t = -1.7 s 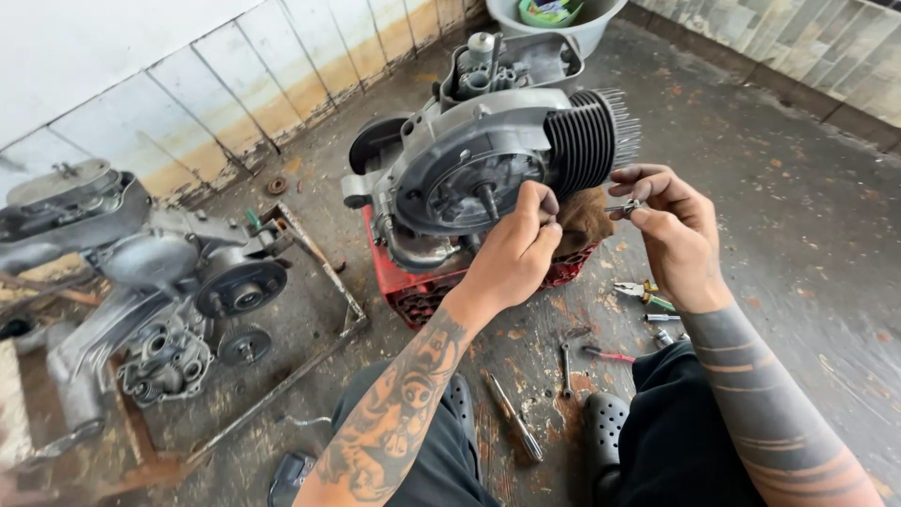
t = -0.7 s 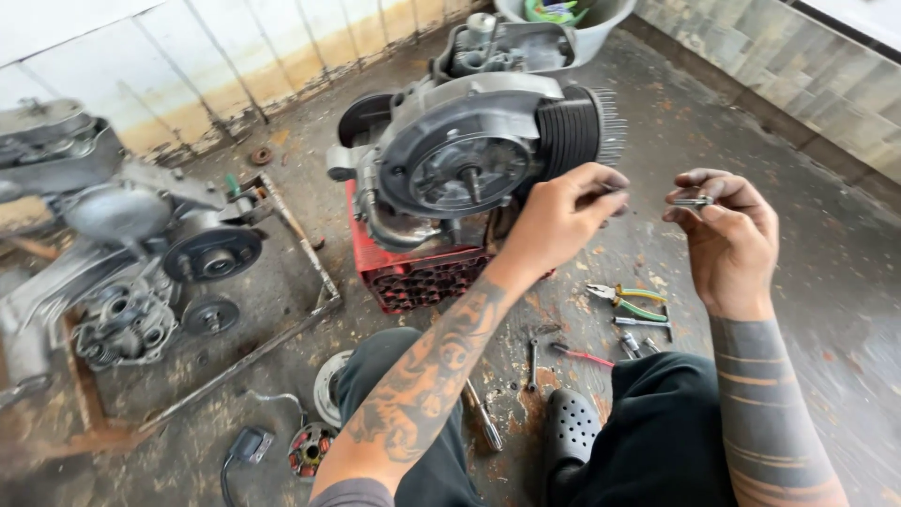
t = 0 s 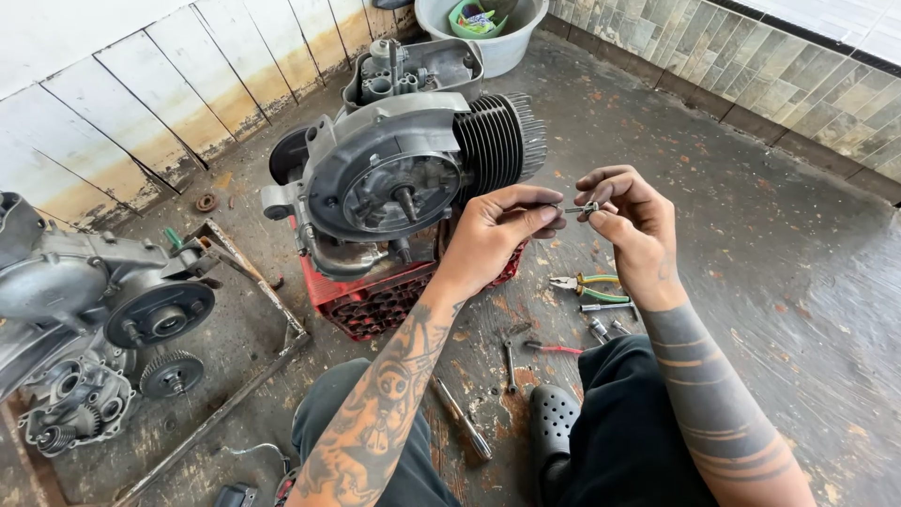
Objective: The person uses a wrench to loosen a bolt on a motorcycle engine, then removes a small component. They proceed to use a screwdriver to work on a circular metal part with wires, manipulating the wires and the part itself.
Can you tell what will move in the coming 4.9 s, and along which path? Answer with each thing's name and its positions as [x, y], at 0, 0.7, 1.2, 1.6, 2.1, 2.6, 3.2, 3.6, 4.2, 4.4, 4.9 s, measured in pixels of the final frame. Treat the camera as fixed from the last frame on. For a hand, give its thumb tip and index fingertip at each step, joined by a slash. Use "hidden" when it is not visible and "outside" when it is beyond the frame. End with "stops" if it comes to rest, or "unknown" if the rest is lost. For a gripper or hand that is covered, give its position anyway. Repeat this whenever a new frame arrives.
small metal bolt with nut and washers: [580, 208] [574, 207] [574, 207] [574, 208] [567, 207] [566, 206] [566, 211] [564, 207] [553, 204] stops
left hand: [552, 211]/[557, 194] [552, 212]/[556, 200] [549, 212]/[549, 199] [557, 216]/[552, 205] [552, 212]/[551, 192] [553, 216]/[553, 195] [556, 220]/[557, 203] [554, 215]/[556, 199] [541, 209]/[540, 191] stops
right hand: [592, 215]/[594, 204] [583, 211]/[590, 203] [580, 211]/[588, 204] [580, 211]/[588, 203] [569, 215]/[581, 206] [574, 208]/[578, 214] [578, 204]/[578, 231] [579, 202]/[574, 223] [565, 214]/[569, 205] stops

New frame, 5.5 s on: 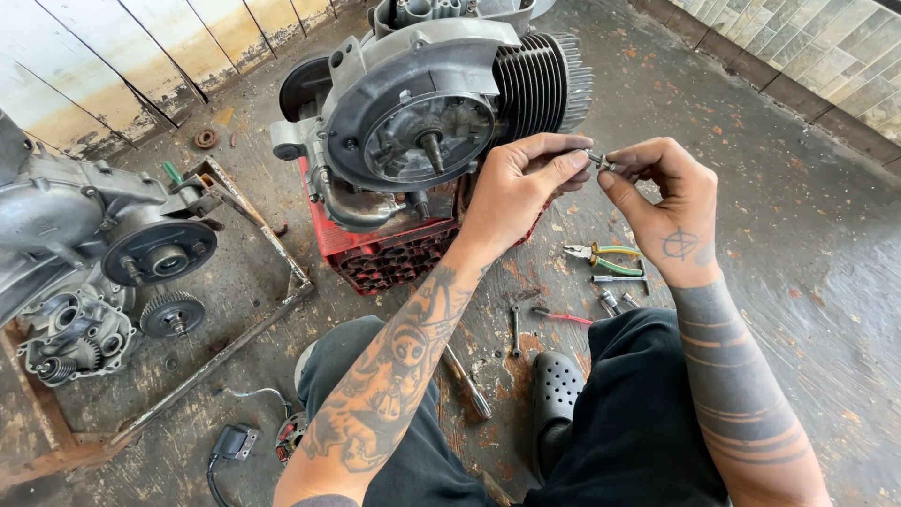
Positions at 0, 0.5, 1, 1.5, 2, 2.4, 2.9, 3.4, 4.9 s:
small metal bolt with nut and washers: [600, 162] [605, 162] [608, 168] [608, 170] [610, 172] [610, 174] [613, 180] [609, 176] [606, 156]
left hand: [582, 156]/[584, 142] [591, 163]/[591, 148] [594, 173]/[597, 154] [593, 177]/[598, 160] [593, 176]/[599, 160] [594, 178]/[603, 161] [592, 190]/[606, 174] [588, 182]/[598, 166] [586, 160]/[592, 143]
right hand: [599, 174]/[613, 159] [613, 166]/[620, 165] [625, 150]/[609, 199] [627, 151]/[614, 199] [631, 150]/[617, 209] [635, 149]/[630, 208] [630, 155]/[624, 208] [632, 155]/[613, 162] [612, 164]/[624, 143]

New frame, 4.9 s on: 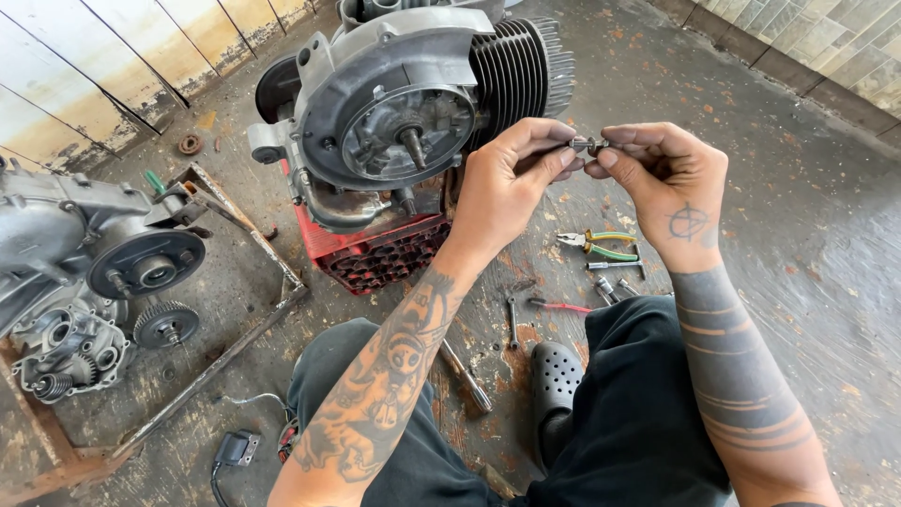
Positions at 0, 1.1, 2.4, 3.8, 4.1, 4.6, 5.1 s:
left hand: [569, 150]/[574, 133] [573, 158]/[577, 142] [578, 167]/[586, 148] stops
right hand: [596, 153]/[608, 130] [608, 141]/[602, 156] [616, 141]/[601, 175] [608, 157]/[603, 176] [609, 153]/[601, 181] [606, 156]/[600, 183] [613, 153]/[607, 187]

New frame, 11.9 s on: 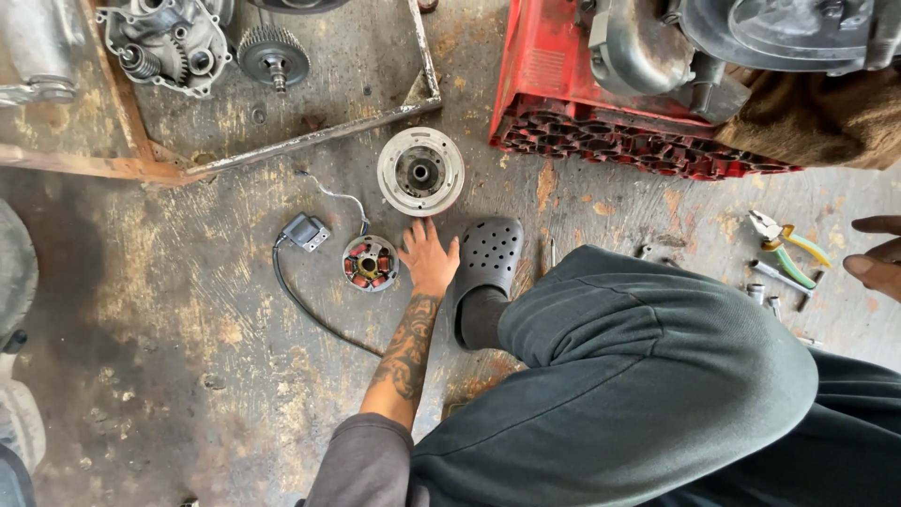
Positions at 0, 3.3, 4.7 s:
left hand: [455, 241]/[426, 222] [391, 272]/[368, 246] unknown

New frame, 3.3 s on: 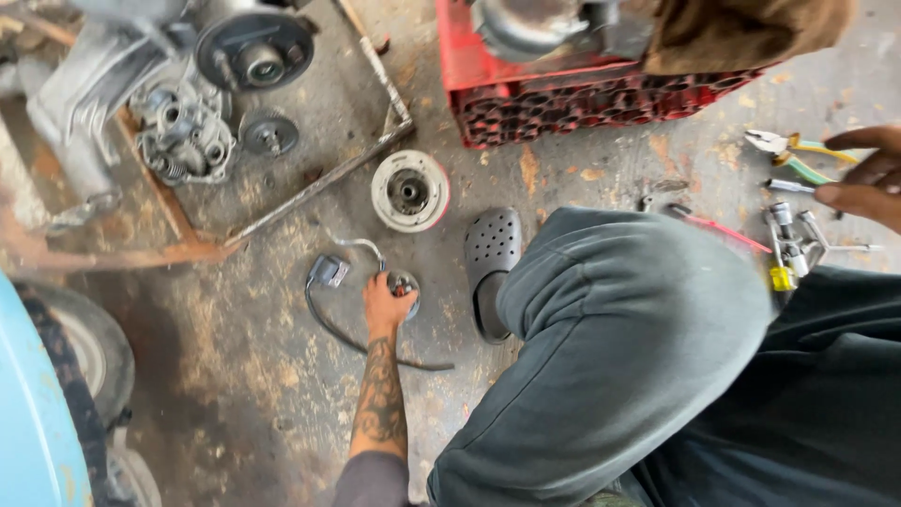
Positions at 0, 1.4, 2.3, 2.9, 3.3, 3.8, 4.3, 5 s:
round stator plate with coils and wires: [396, 294] hidden [344, 323] [328, 450] [357, 436] [384, 440] [412, 391] [480, 367]
red-handled toothbrush: [724, 231] [724, 231] [682, 196] [547, 253] [481, 414] [483, 454] [484, 385] [581, 347]
right hand: [818, 197]/[832, 147] [767, 253]/[779, 240] [687, 218]/[702, 222] [583, 279]/[581, 273] [535, 422]/[540, 405] [534, 444]/[523, 431] [551, 399]/[548, 379] [616, 367]/[634, 341]

